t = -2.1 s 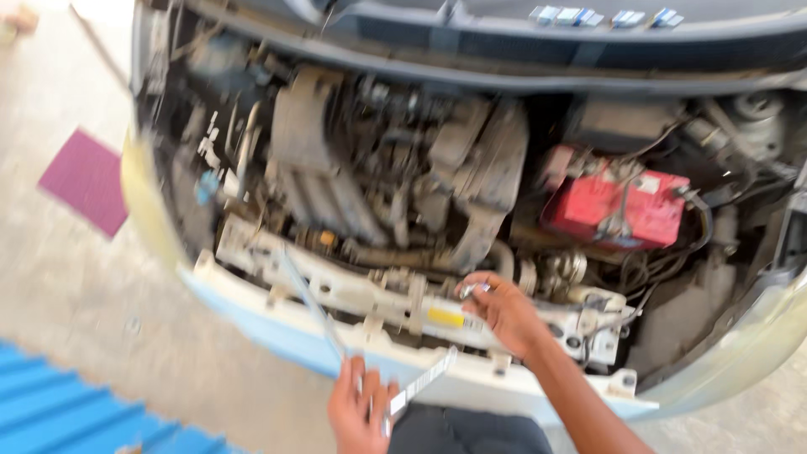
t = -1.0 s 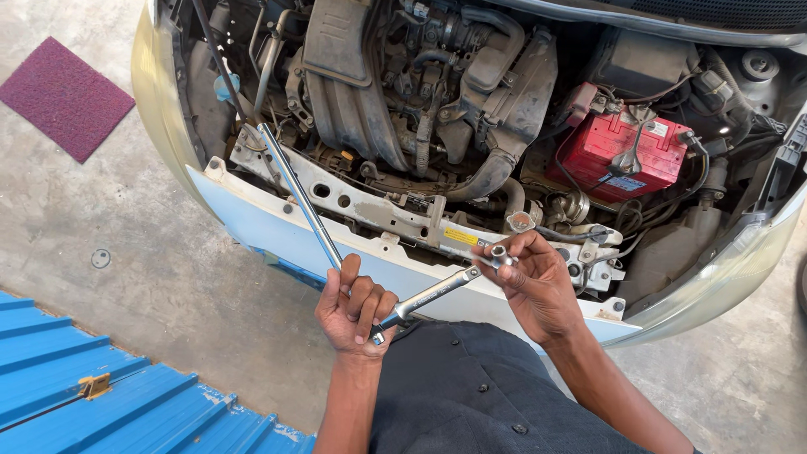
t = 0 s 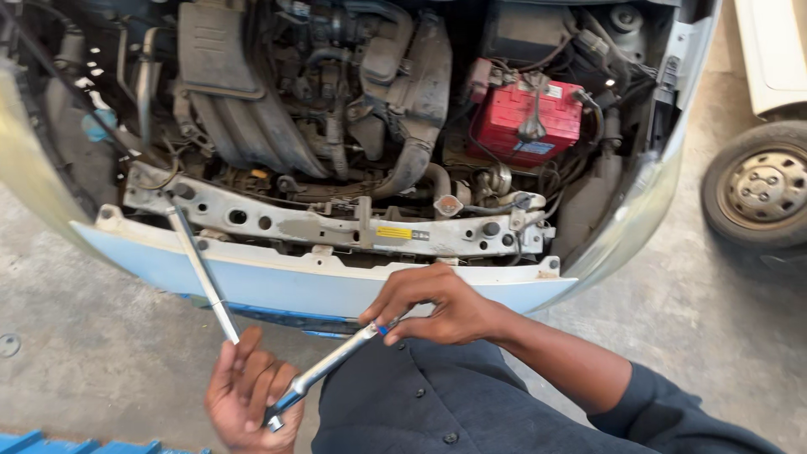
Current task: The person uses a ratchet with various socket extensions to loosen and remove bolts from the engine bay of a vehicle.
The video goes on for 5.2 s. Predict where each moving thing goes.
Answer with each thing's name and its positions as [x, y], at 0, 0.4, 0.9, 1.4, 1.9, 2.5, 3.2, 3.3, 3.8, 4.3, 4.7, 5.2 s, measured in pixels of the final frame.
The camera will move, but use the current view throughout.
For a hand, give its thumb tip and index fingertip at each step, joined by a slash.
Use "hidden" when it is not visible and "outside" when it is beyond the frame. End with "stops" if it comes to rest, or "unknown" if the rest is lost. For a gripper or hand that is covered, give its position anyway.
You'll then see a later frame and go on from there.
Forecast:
chrome sliding T-handle wrench with extension: [233, 340] [239, 352] [249, 348] [277, 318] [307, 305] [301, 340] [303, 293] [306, 291] [330, 270] [493, 304] [562, 312] [597, 234]
chrome socket with blue band: [385, 327] [393, 360] [417, 350] [446, 338] [471, 361] [471, 374] [458, 326] [457, 321] [451, 295] hidden hidden hidden
left hand: [222, 345]/[231, 366] [233, 355]/[241, 378] [244, 352]/[247, 375] [275, 324]/[278, 351] [298, 308]/[302, 344] [307, 341]/[311, 370] [306, 290]/[306, 314] [310, 289]/[310, 313] [330, 264]/[338, 296] [468, 335]/[456, 324] [513, 309]/[521, 297] [538, 223]/[551, 213]
right hand: [391, 344]/[384, 329] [370, 391]/[379, 375] [375, 404]/[385, 394] [410, 386]/[411, 357] [442, 321]/[443, 370] [447, 346]/[448, 379] [417, 326]/[412, 340] [418, 325]/[415, 339] [425, 271]/[432, 290] [476, 315]/[492, 292] [572, 335]/[589, 354] [610, 257]/[617, 286]

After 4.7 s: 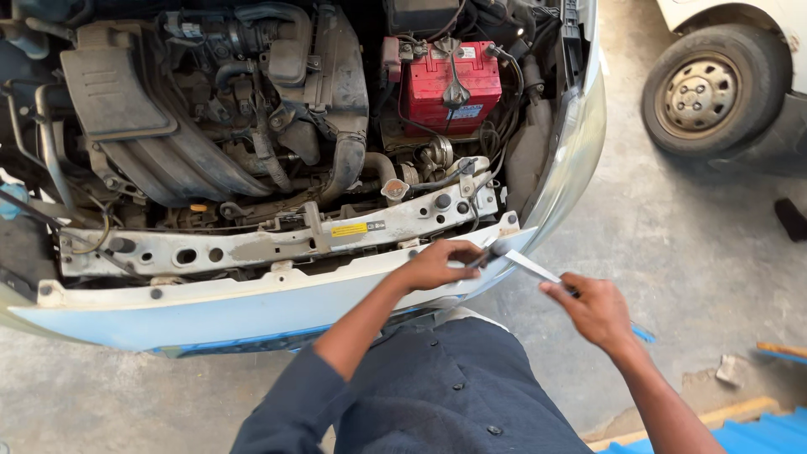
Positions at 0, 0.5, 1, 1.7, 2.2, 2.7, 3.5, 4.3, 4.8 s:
chrome sliding T-handle wrench with extension: [527, 265] [549, 182] [537, 181] [532, 195] [596, 197] [573, 194] [479, 274] [459, 218] [414, 122]
chrome socket with blue band: hidden hidden [481, 196] [493, 201] [506, 207] hidden hidden hidden [423, 161]
left hand: [480, 273]/[486, 259] [494, 184]/[504, 172] [486, 190]/[496, 180] [492, 195]/[492, 186] [532, 208]/[519, 192] [552, 188]/[542, 166] [419, 266]/[405, 274] [422, 217]/[414, 235] [417, 153]/[414, 150]
right hand: [540, 285]/[561, 299] [564, 201]/[578, 227] [550, 194]/[569, 218] [545, 211]/[563, 226] [601, 224]/[598, 251] [574, 220]/[576, 246] [496, 293]/[514, 323] [525, 264]/[514, 234] [452, 94]/[432, 91]

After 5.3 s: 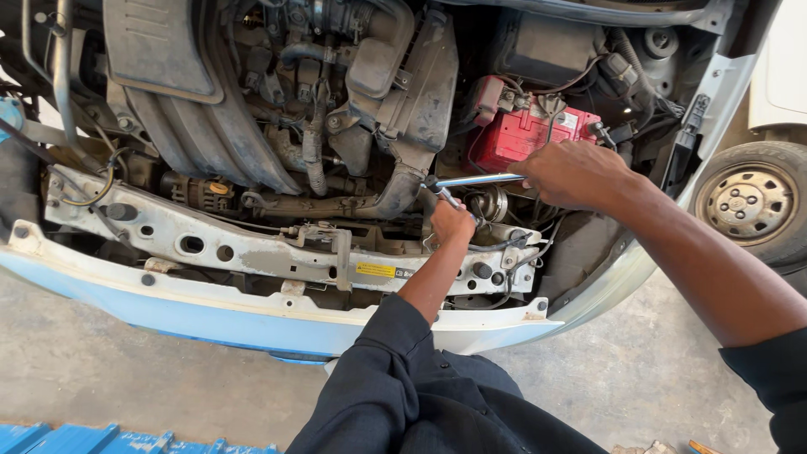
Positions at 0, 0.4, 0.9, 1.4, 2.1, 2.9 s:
chrome sliding T-handle wrench with extension: [477, 180] [474, 181] [473, 183] [467, 192] [439, 201] [454, 191]
left hand: [460, 206]/[456, 202] [461, 205]/[456, 201] [462, 205]/[453, 203] [466, 218]/[445, 215] [471, 223]/[462, 220] [425, 221]/[427, 202]
right hand: [537, 185]/[515, 175] [541, 183]/[518, 177] [539, 183]/[518, 179] [535, 187]/[501, 181] [496, 186]/[493, 186] [489, 177]/[493, 177]

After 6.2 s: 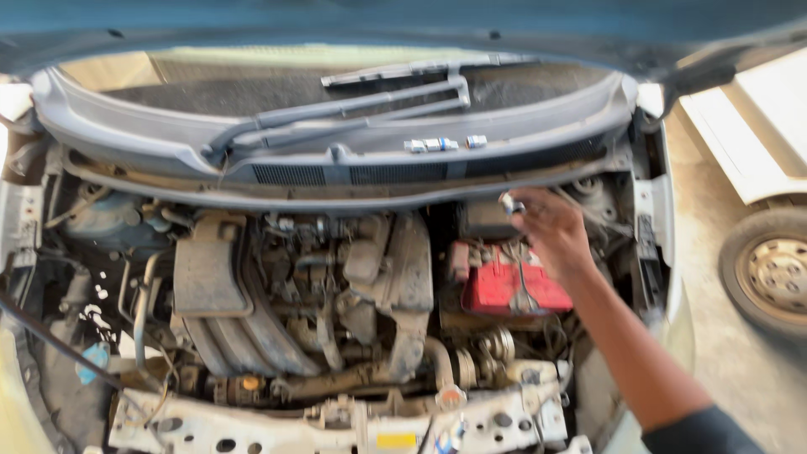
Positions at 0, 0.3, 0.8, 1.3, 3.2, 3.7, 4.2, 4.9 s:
chrome socket with blue band: hidden [467, 444] outside outside [553, 211] [505, 128] [500, 131] hidden
chrome socket with blue band: [511, 203] [508, 344] outside outside hidden hidden [505, 222] outside
right hand: [515, 220]/[515, 195] [532, 346]/[517, 327] outside/[522, 444] outside [549, 207]/[548, 200] [499, 138]/[506, 122] [511, 234]/[504, 213] outside

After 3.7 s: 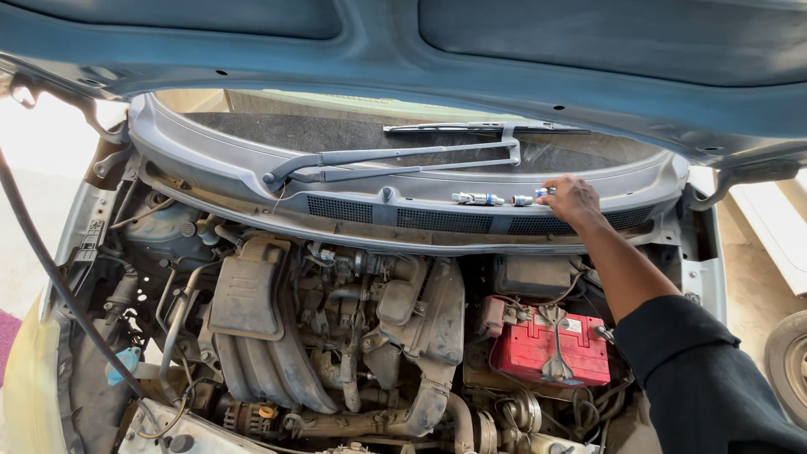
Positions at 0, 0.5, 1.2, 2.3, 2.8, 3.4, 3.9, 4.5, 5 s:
chrome socket with blue band: [543, 192] [564, 201] stops
chrome socket with blue band: hidden [540, 283] outside outside outside outside outside outside outside
right hand: [536, 200]/[544, 186] [545, 296]/[540, 274] outside outside outside outside outside outside outside

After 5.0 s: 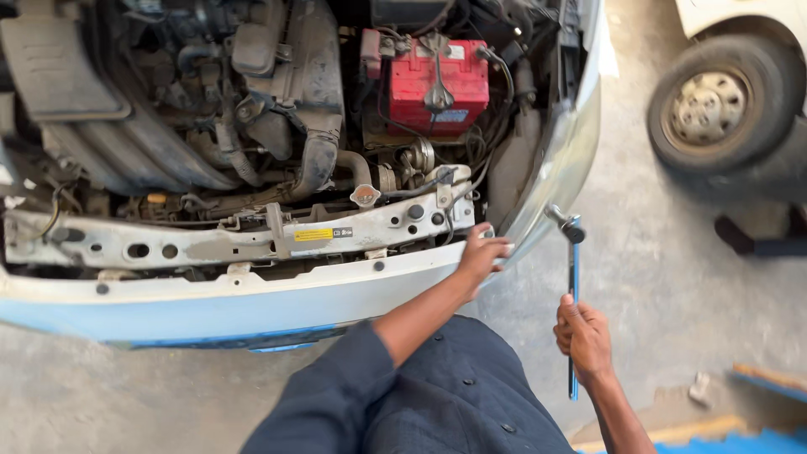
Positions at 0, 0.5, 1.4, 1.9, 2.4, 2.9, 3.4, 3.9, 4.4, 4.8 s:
chrome sliding T-handle wrench with extension: [574, 265] [564, 223] [536, 208] [526, 209] [537, 200] [532, 215] [470, 305] [403, 347] outside outside
chrome socket with blue band: [552, 211] [490, 214] [473, 200] [471, 198] [472, 198] [466, 187] hidden hidden hidden hidden
left hand: [507, 249]/[491, 226] [507, 217]/[494, 204] [495, 219]/[470, 205] [496, 216]/[468, 200] [491, 217]/[464, 197] [464, 197]/[454, 183] [401, 236]/[417, 269] [364, 393]/[369, 403] outside outside
right hand: [573, 297]/[568, 325] [571, 250]/[581, 275] [542, 231]/[559, 257] [534, 232]/[556, 258] [541, 223]/[558, 251] [544, 240]/[570, 254] [489, 284]/[514, 278] [418, 323]/[423, 315] [277, 391]/[268, 381] [142, 395]/[146, 407]

